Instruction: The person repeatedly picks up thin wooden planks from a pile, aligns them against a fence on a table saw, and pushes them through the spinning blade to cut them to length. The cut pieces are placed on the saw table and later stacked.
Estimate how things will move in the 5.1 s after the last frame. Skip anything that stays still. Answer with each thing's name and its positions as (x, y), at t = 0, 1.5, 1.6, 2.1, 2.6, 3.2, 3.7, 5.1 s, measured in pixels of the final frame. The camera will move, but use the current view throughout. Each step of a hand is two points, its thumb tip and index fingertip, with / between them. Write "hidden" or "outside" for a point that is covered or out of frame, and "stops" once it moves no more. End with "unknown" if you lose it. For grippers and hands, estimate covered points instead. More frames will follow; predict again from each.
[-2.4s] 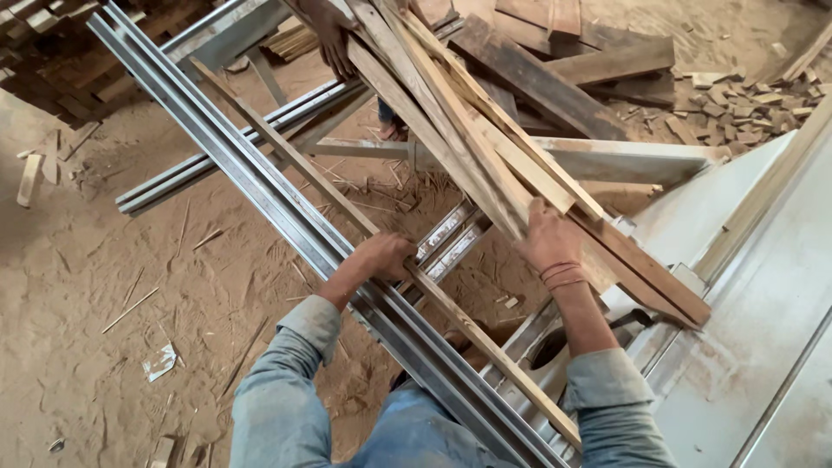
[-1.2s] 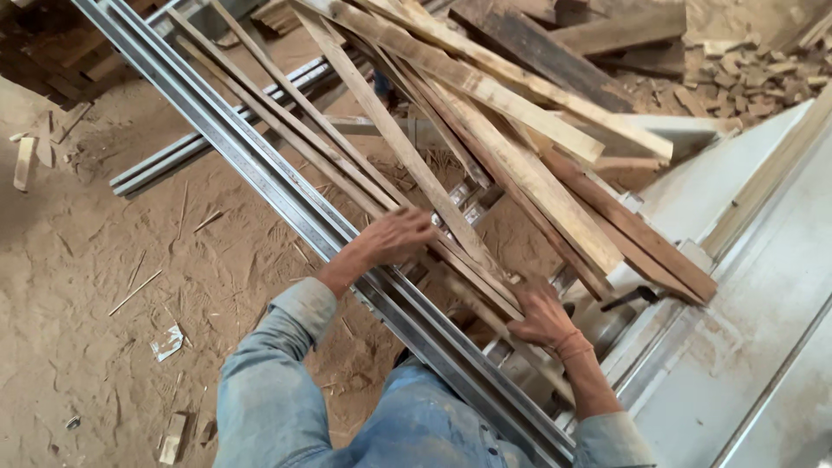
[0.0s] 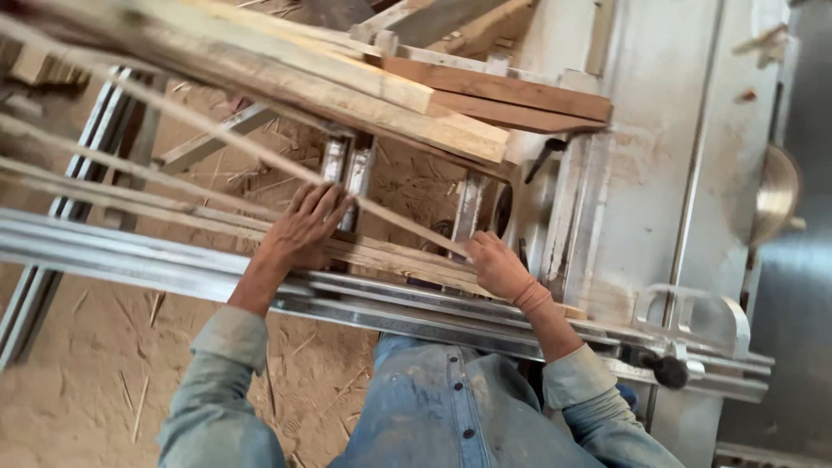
bundle of long thin wooden planks: (266, 227) (310, 214) (309, 210) (346, 211) (447, 233) (658, 306) (675, 281) (654, 114)
curved metal flip stop: (695, 319) (695, 319) (695, 319) (695, 319) (726, 358) (721, 375) (740, 324) (793, 127)
sliding saw table with metal fence: (643, 195) (643, 195) (643, 195) (643, 195) (643, 195) (643, 195) (681, 199) (731, 41)
left hand: (324, 254)/(349, 192) (392, 252)/(407, 194) (394, 249)/(408, 191) (414, 248)/(416, 199) (509, 259)/(514, 220) (716, 352)/(712, 300) (711, 316)/(708, 284) (703, 145)/(699, 119)
right hand: (480, 262)/(466, 248) (537, 275)/(561, 257) (534, 272)/(553, 255) (576, 277)/(593, 259) (810, 420)/(824, 411) outside outside outside

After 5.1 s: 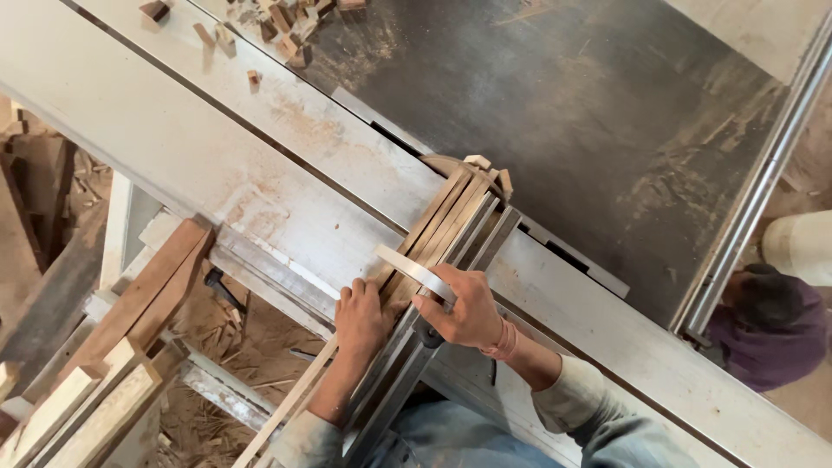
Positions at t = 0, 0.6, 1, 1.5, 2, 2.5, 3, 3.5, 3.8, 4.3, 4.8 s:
bundle of long thin wooden planks: (351, 341) (405, 456) outside outside outside outside outside hidden outside outside (721, 172)
curved metal flip stop: (419, 276) (544, 345) (606, 378) (629, 399) (644, 415) (660, 430) stops
sliding saw table with metal fence: (318, 214) (404, 252) (453, 292) stops
left hand: (402, 303)/(376, 289) (405, 400)/(399, 389) outside/(458, 442) outside/(485, 465) outside outside outside unknown
right hand: (418, 298)/(424, 284) (592, 398)/(586, 385) (680, 462)/(676, 456) outside outside/(733, 466) outside outside unknown

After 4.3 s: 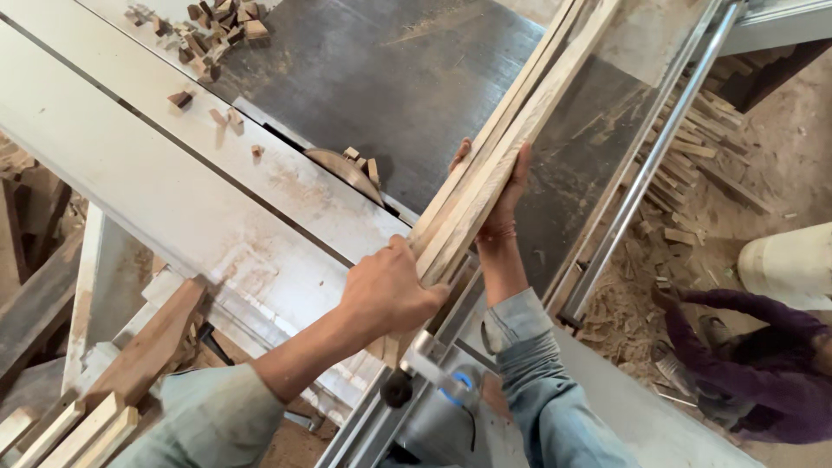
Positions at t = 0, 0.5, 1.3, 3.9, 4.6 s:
bundle of long thin wooden planks: (501, 149) (488, 124) (477, 154) (432, 160) (438, 139)
curved metal flip stop: (435, 371) (435, 371) (385, 349) (371, 336) (371, 336)
sliding saw table with metal fence: (312, 266) (312, 266) (312, 266) (312, 266) (293, 256)
left hand: (441, 290)/(396, 259) (433, 256)/(407, 231) (437, 372)/(432, 346) (399, 299)/(385, 275) (399, 302)/(383, 282)
right hand: (533, 145)/(478, 134) (486, 106)/(546, 91) (489, 120)/(537, 95) unknown

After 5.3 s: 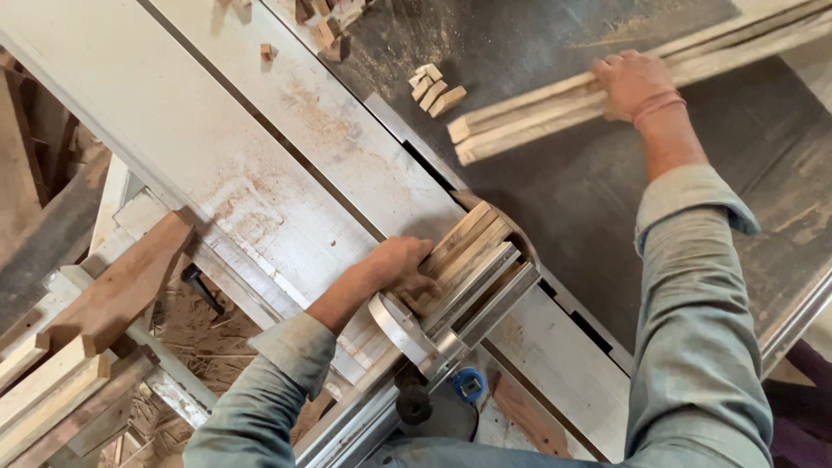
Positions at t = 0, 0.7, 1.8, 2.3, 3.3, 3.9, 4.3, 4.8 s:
bundle of long thin wooden planks: (663, 75) (730, 145) (645, 135) (645, 135) (585, 91) (557, 146) (540, 151) (542, 152)
bunch of short wood pieces: (458, 254) (454, 258) (464, 280) (729, 329) hidden hidden hidden hidden
left hand: (437, 294)/(421, 262) (438, 297)/(417, 266) (425, 297)/(444, 259) (468, 308)/(467, 300) (378, 255)/(396, 261) (443, 279)/(423, 252) (442, 283)/(425, 255) (440, 285)/(419, 257)
right hand: (609, 101)/(595, 73) (690, 167)/(674, 151) (464, 265)/(508, 235) (741, 289)/outside (589, 54)/(671, 47) (529, 134)/(609, 118) (522, 138)/(598, 124) (583, 141)/(624, 89)

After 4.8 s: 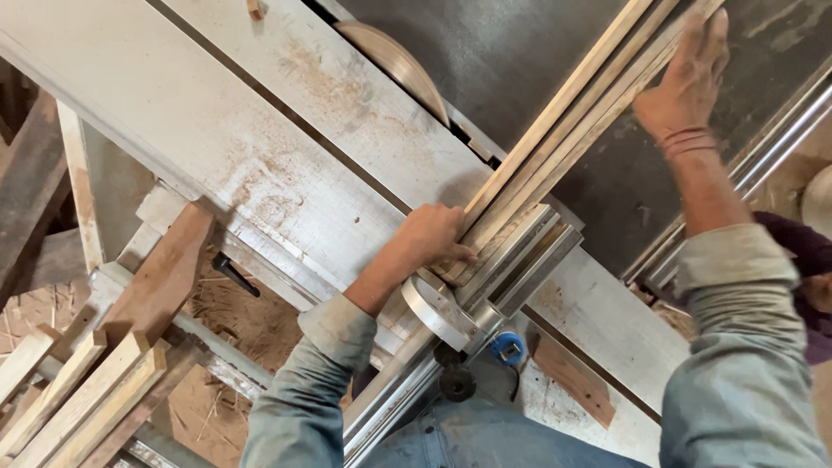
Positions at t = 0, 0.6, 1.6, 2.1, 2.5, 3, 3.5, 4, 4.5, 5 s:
bundle of long thin wooden planks: (598, 110) (623, 90) (741, 63) (774, 92) (683, 78) (683, 78) (683, 78) (694, 44) (625, 67) (612, 117)
bunch of short wood pieces: hidden hidden (495, 232) (489, 232) (489, 233) (489, 266) (799, 279) hidden hidden hidden
left hand: (476, 262)/(451, 231) (474, 267)/(443, 246) (481, 272)/(458, 244) (477, 272)/(456, 243) (475, 274)/(451, 235) (459, 279)/(468, 244) (467, 267)/(493, 266) (461, 247)/(481, 257) (440, 239)/(455, 233) (480, 258)/(453, 229)
right hand: (638, 78)/(696, 5) (642, 60)/(613, 25) (701, 77)/(678, 47) (744, 107)/(720, 75) (575, 192)/(575, 189) (492, 258)/(525, 223) (829, 234)/outside outside (613, 8)/outside (553, 98)/(656, 60)

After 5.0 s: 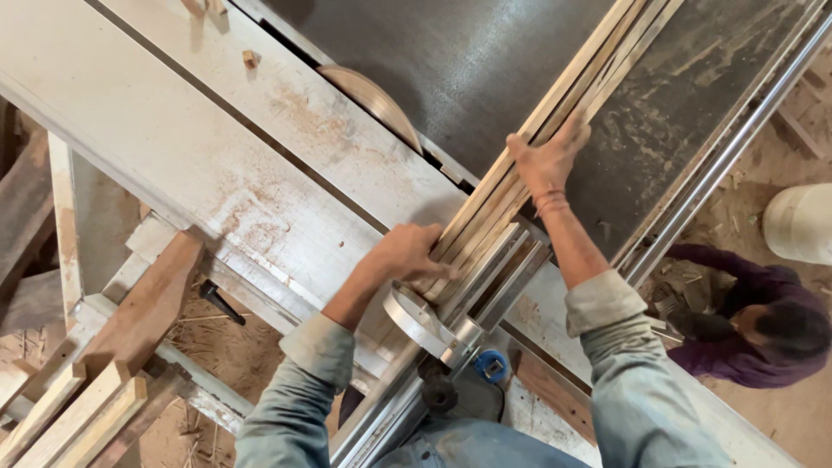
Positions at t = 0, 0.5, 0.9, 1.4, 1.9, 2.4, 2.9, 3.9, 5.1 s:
bundle of long thin wooden planks: (553, 137) (536, 139) (526, 138) (540, 136) (577, 134) (679, 130) (645, 118) (645, 118) (605, 71)
bunch of short wood pieces: hidden hidden hidden hidden hidden (468, 248) (465, 247) (735, 272) hidden
left hand: (456, 274)/(430, 249) (455, 281)/(433, 248) (453, 282)/(429, 248) (453, 285)/(430, 251) (455, 285)/(434, 254) (457, 291)/(436, 257) (455, 289)/(433, 254) (439, 297)/(465, 287) (432, 275)/(457, 261)
right hand: (511, 129)/(594, 95) (529, 129)/(590, 100) (589, 131)/(582, 65) (572, 120)/(546, 88) (578, 123)/(553, 90) (645, 141)/(625, 115) (577, 193)/(574, 178) (739, 259)/(807, 253) (597, 15)/(673, 24)

